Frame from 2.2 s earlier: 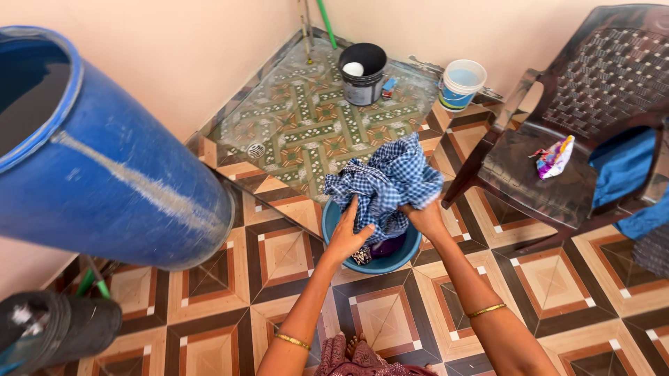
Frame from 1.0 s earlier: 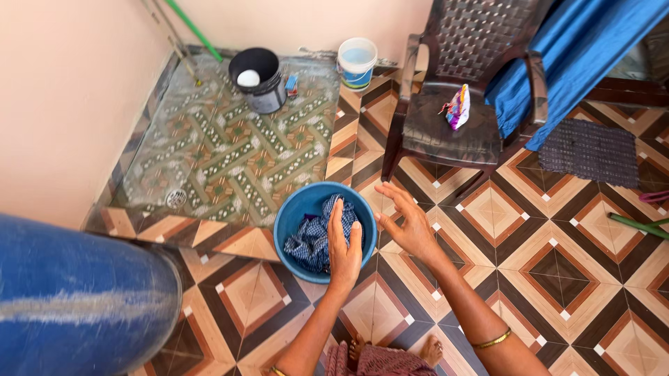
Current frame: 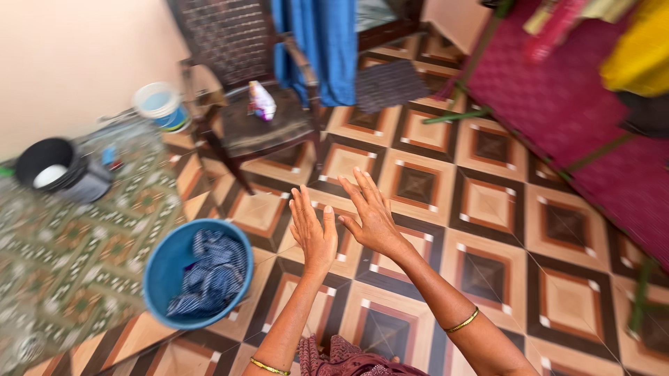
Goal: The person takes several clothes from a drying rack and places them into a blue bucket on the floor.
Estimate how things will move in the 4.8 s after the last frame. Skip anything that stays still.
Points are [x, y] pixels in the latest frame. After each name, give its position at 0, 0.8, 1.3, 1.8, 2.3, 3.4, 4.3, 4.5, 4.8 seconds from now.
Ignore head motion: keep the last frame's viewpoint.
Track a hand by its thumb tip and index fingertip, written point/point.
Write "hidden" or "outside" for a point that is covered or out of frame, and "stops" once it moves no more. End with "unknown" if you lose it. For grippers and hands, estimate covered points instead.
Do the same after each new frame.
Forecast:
left hand: [330, 207]/[301, 187] [543, 239]/[529, 202] [644, 239]/[642, 197] outside outside outside outside outside outside
right hand: [341, 219]/[343, 178] [551, 252]/[575, 215] [649, 249]/outside outside outside outside outside outside outside

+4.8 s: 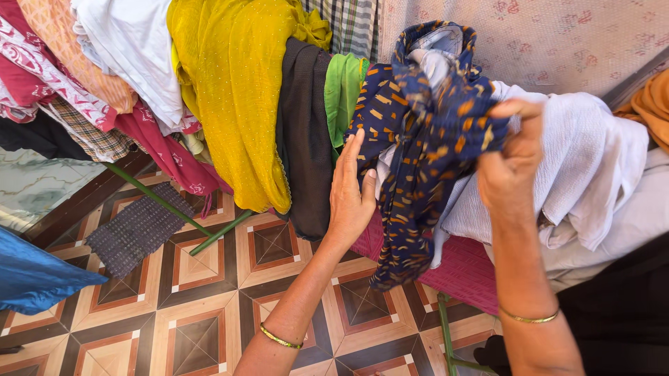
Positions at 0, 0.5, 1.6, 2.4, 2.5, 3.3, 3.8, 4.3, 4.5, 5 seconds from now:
navy garment with orange dashes: [429, 146] [422, 156] [422, 256] [349, 239] [344, 244] [382, 199] [320, 258] [322, 251] [328, 238] [323, 234]
left hand: [371, 172]/[358, 134] [381, 189]/[421, 166] [359, 271]/[354, 242] [351, 220]/[351, 220] [354, 235]/[347, 220] [292, 283]/[287, 268] [269, 266]/[264, 253] [242, 297]/[238, 263] [253, 325]/[225, 275] [192, 315]/[203, 308]
right hand: [476, 133]/[502, 119] [438, 241]/[438, 212] [448, 195]/[460, 159] [318, 265]/[329, 227] [324, 243]/[329, 219] [377, 179]/[386, 164] [299, 278]/[295, 242] [271, 274]/[277, 246] [287, 247]/[292, 228] [287, 246]/[294, 227]

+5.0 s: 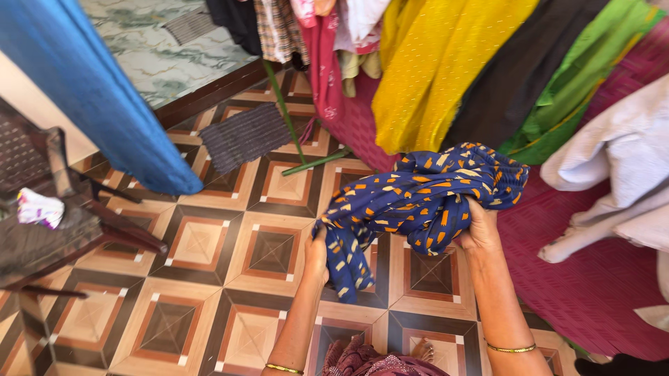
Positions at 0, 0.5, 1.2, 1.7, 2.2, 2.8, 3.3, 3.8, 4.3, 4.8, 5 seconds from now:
navy garment with orange dashes: [418, 198] [373, 210] [335, 225] [274, 245] [175, 292] [72, 364] outside outside outside outside outside
left hand: [323, 225]/[329, 223] [336, 235]/[327, 217] [322, 264]/[303, 241] [255, 296]/[232, 271] [133, 375]/[112, 343] outside outside outside outside outside outside
right hand: [459, 192]/[468, 177] [387, 223]/[400, 196] [347, 238]/[350, 208] [282, 259]/[283, 223] [175, 313]/[178, 273] outside/[63, 348] outside outside outside outside outside

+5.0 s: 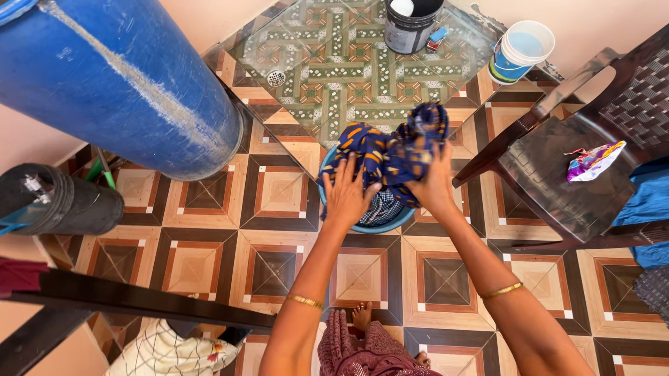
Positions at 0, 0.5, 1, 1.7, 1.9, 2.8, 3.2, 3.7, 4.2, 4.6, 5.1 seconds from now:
navy garment with orange dashes: [389, 157] [362, 170] stops
left hand: [378, 186]/[362, 166] [390, 211]/[384, 175] [446, 203]/[445, 162] [612, 334]/outside outside outside outside outside outside outside outside
right hand: [399, 177]/[415, 145] [406, 192]/[407, 165] [456, 196]/[475, 163] [644, 338]/outside outside outside outside outside unknown

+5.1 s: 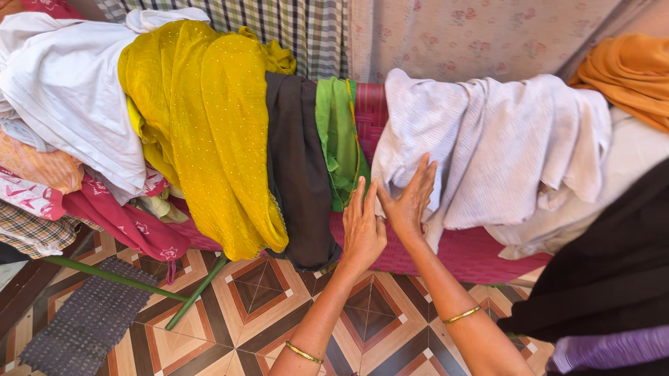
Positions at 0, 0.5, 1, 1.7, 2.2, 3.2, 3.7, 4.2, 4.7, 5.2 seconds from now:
white floral garment: [460, 146] [460, 146] [448, 156] [416, 175] [377, 242] outside outside [279, 365] [283, 359] [288, 364]
left hand: [377, 220]/[372, 180] [381, 185]/[351, 157] [427, 253]/[428, 238] [358, 267]/[332, 236] [316, 287]/[314, 278] outside outside/[227, 351] [213, 348]/[230, 328] [250, 350]/[226, 339] [301, 336]/[303, 331]
right hand: [375, 185]/[428, 156] [418, 172]/[427, 156] [409, 186]/[448, 141] [406, 260]/[392, 248] [364, 267]/[345, 259] [241, 329]/[231, 330] [183, 348]/[164, 347] [262, 317]/[269, 324] [239, 323]/[242, 330] [258, 349]/[257, 354]

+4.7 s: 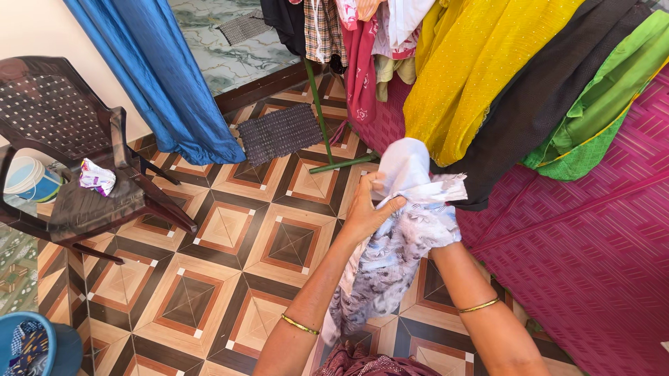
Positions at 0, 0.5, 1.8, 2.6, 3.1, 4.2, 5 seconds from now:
white floral garment: [402, 235] [400, 243] [392, 246] [359, 241] [344, 240] [384, 224] [384, 195]
left hand: [403, 202]/[388, 185] [437, 228]/[434, 230] [372, 189]/[380, 194] [294, 177]/[299, 194] [295, 176]/[301, 176] [363, 219]/[353, 223] [344, 202]/[338, 194]
right hand: [400, 184]/[396, 192] [400, 210]/[394, 214] [380, 223]/[377, 213] [373, 203]/[367, 190] [506, 139]/[526, 121] [380, 167]/[374, 160] [435, 133]/[432, 120]

